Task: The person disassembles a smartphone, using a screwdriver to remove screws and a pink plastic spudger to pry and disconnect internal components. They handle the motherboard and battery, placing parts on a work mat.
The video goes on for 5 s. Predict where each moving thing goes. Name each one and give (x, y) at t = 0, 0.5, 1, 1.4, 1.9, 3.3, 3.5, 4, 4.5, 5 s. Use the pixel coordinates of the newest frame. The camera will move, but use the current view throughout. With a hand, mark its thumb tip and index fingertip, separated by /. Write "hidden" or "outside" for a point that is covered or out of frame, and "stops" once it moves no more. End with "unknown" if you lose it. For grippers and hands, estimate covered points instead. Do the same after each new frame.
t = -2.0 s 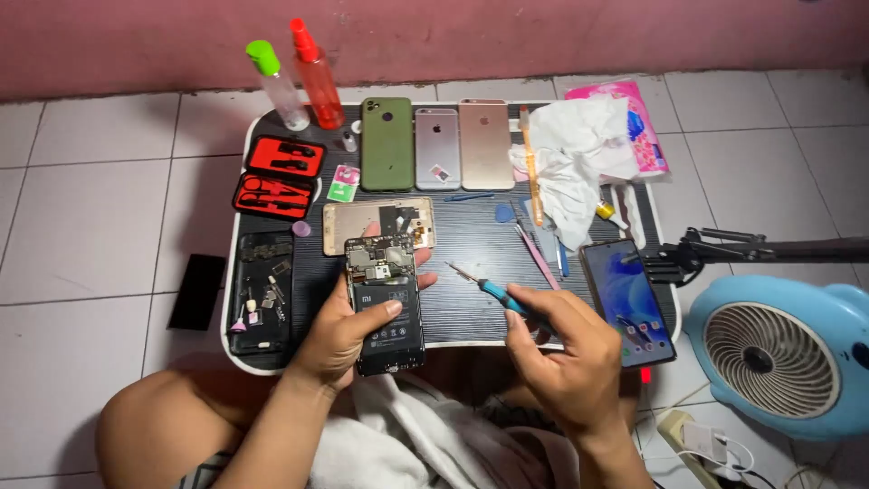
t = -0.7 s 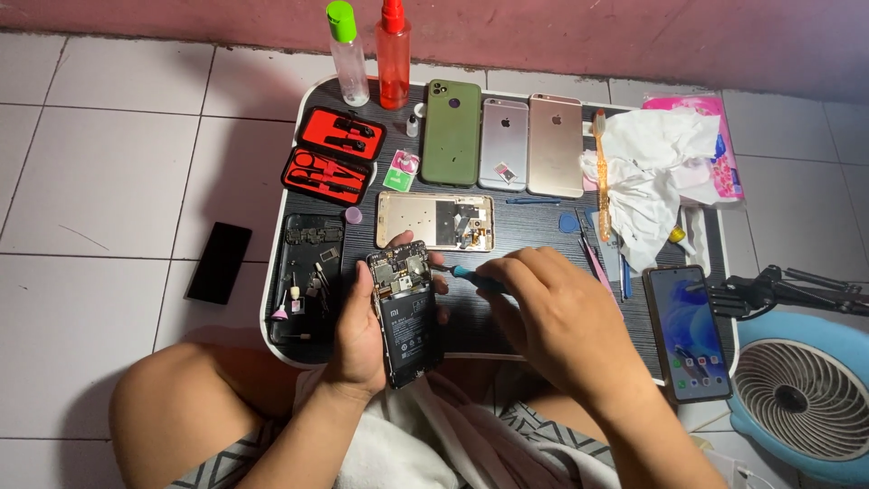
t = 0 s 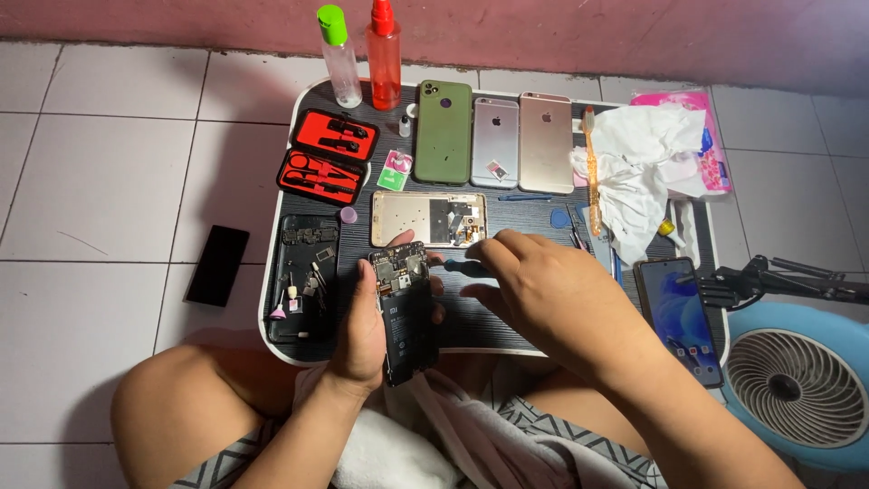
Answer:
opened smartphone with exposed battery and board: (406, 312) (408, 312) (406, 312) (405, 314) (406, 310) (426, 352) (448, 363) (454, 344) (493, 308) (502, 311)
teal screwdriver: (468, 268) (460, 270) (466, 267) (457, 265) (452, 264) (544, 246) stops
left hand: (358, 261)/(412, 233) (363, 261)/(415, 234) (363, 260)/(415, 233) (361, 262)/(414, 236) (363, 258)/(415, 231) (374, 283)/(441, 265) (397, 298)/(462, 281) (393, 289)/(446, 263) (449, 280)/(468, 272) (470, 322)/(466, 283)
right hand: (470, 293)/(488, 267) (471, 285)/(487, 278) (457, 289)/(480, 258) (464, 270)/(509, 286) (458, 270)/(511, 286) (500, 296)/(494, 282) (501, 301)/(491, 314) (589, 314)/(565, 333) (489, 361)/(526, 304) (522, 359)/(524, 296)

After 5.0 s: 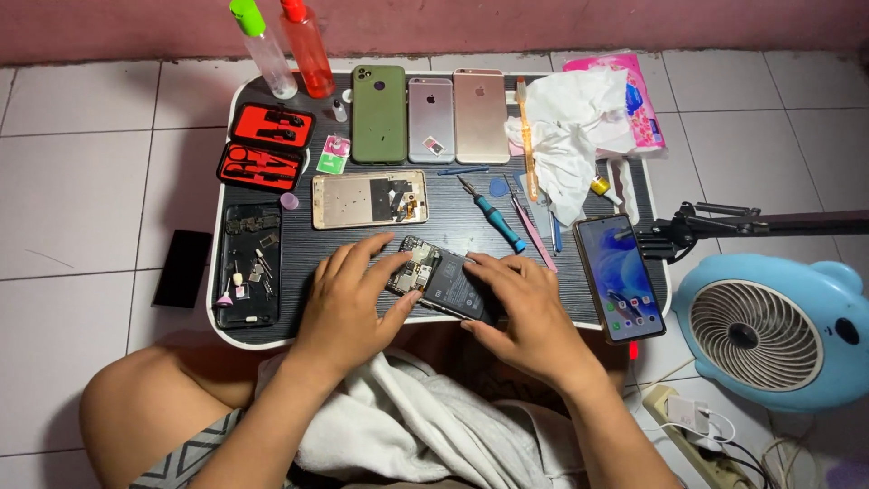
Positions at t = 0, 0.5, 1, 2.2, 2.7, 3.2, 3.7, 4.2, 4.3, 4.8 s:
opened smartphone with exposed battery and board: (445, 281) (433, 275) (429, 273) (456, 265) (437, 259) (424, 257) stops
pink tweezers: (534, 235) (534, 235) (534, 235) (525, 218) (524, 214) (516, 288) (498, 306) stops
left hand: (414, 293)/(407, 257) (417, 296)/(418, 257) (420, 294)/(422, 256) (507, 301)/(452, 225) (430, 290)/(458, 230) (454, 318)/(441, 282) (453, 317)/(446, 277) stops
right hand: (471, 325)/(466, 265) (438, 294)/(444, 252) (434, 303)/(440, 255) (537, 235)/(540, 227) (534, 230)/(541, 226) (498, 279)/(487, 265) (475, 290)/(475, 289) stops

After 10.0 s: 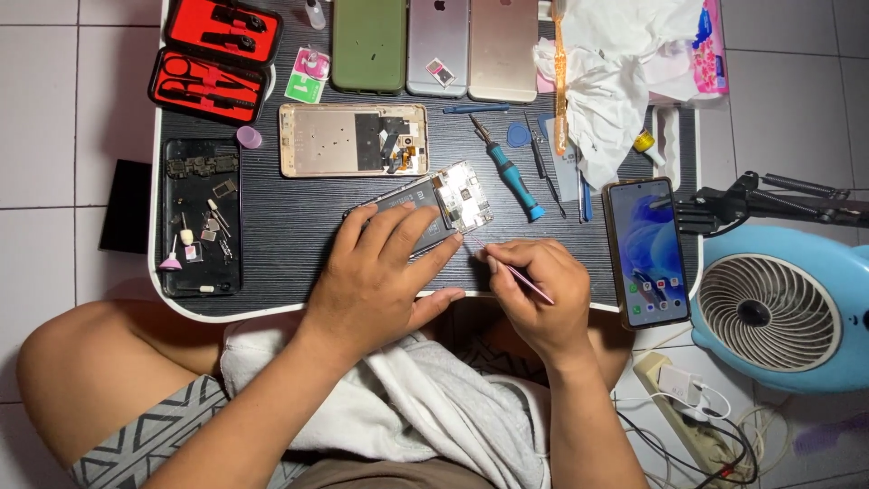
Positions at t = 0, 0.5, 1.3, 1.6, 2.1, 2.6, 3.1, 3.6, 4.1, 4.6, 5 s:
pink tweezers: (515, 273) (518, 271) (520, 270) (549, 250) (483, 288) (473, 284) (516, 286) (503, 274) stops
left hand: (464, 294)/(456, 238) (461, 281)/(463, 236) (460, 279)/(464, 232) (457, 270)/(450, 223) (421, 243)/(415, 227) (414, 242)/(408, 224) (415, 245)/(418, 227) (440, 273)/(452, 236) stops
right hand: (494, 255)/(491, 255) (495, 257)/(495, 255) (496, 251)/(498, 251) (531, 231)/(538, 219) (471, 266)/(464, 231) (458, 271)/(456, 231) (541, 303)/(506, 242) (481, 265)/(490, 262) stops

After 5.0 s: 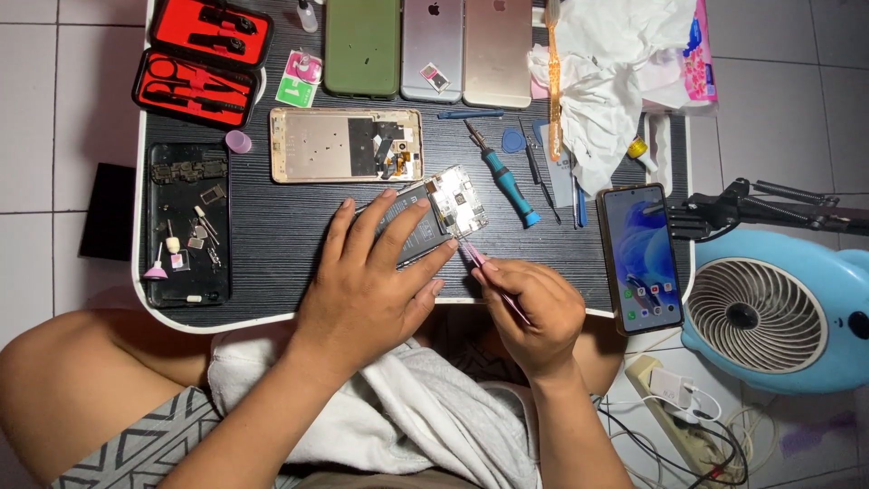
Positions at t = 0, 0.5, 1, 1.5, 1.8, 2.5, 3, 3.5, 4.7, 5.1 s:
opened smartphone with exposed battery and board: (422, 219) (421, 218) (422, 216) (425, 214) (424, 213) (427, 215) (426, 225) (449, 252) (454, 256) (455, 259)
pink tweezers: (494, 283) (494, 281) (497, 277) (510, 273) (516, 270) (511, 262) (513, 263) (505, 219) stops
left hand: (438, 281)/(453, 244) (435, 283)/(453, 243) (435, 284)/(456, 243) (437, 291)/(459, 240) (438, 295)/(457, 239) (424, 264)/(431, 236) (421, 280)/(398, 189) (465, 273)/(448, 223) (457, 291)/(461, 227) (458, 296)/(468, 227)
right hand: (480, 276)/(486, 273) (481, 277)/(485, 272) (484, 276)/(487, 269) (487, 267)/(493, 261) (492, 262)/(495, 256) (505, 261)/(502, 248) (505, 260)/(504, 242) (499, 234)/(504, 220) (499, 254)/(493, 246) (499, 259)/(493, 251)

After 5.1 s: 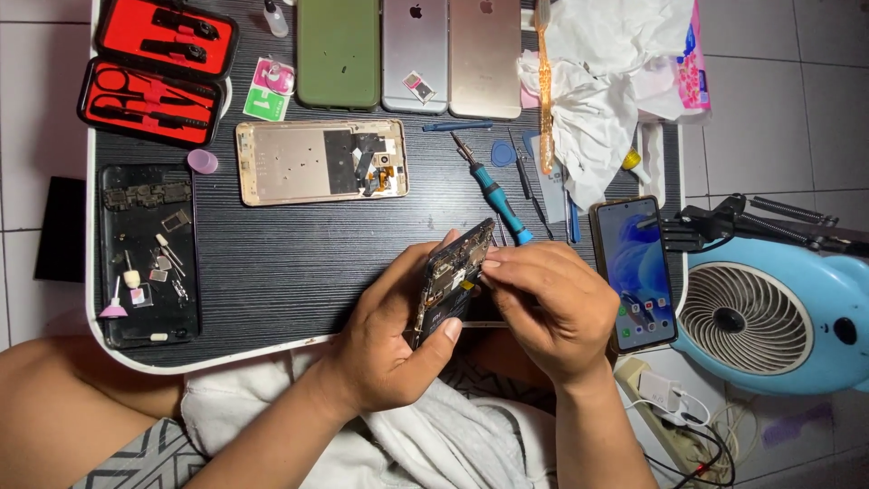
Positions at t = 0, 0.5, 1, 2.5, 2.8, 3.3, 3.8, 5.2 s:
opened smartphone with exposed battery and board: (448, 283) (449, 288) (448, 286) (441, 290) (426, 288) (426, 289) (427, 289) (374, 250)
pink tweezers: (500, 239) (500, 239) (500, 239) (500, 239) (500, 239) hidden hidden (515, 263)
left hand: (452, 321)/(462, 249) (451, 322)/(460, 247) (450, 322)/(459, 250) (439, 312)/(451, 260) (429, 305)/(438, 264) (427, 301)/(437, 257) (433, 304)/(442, 253) (401, 303)/(376, 180)
right hand: (494, 279)/(488, 271) (497, 280)/(491, 275) (494, 283)/(488, 273) (475, 283)/(474, 275) (481, 260)/(469, 253) (477, 255)/(466, 248) (471, 255)/(463, 253) (516, 275)/(524, 269)

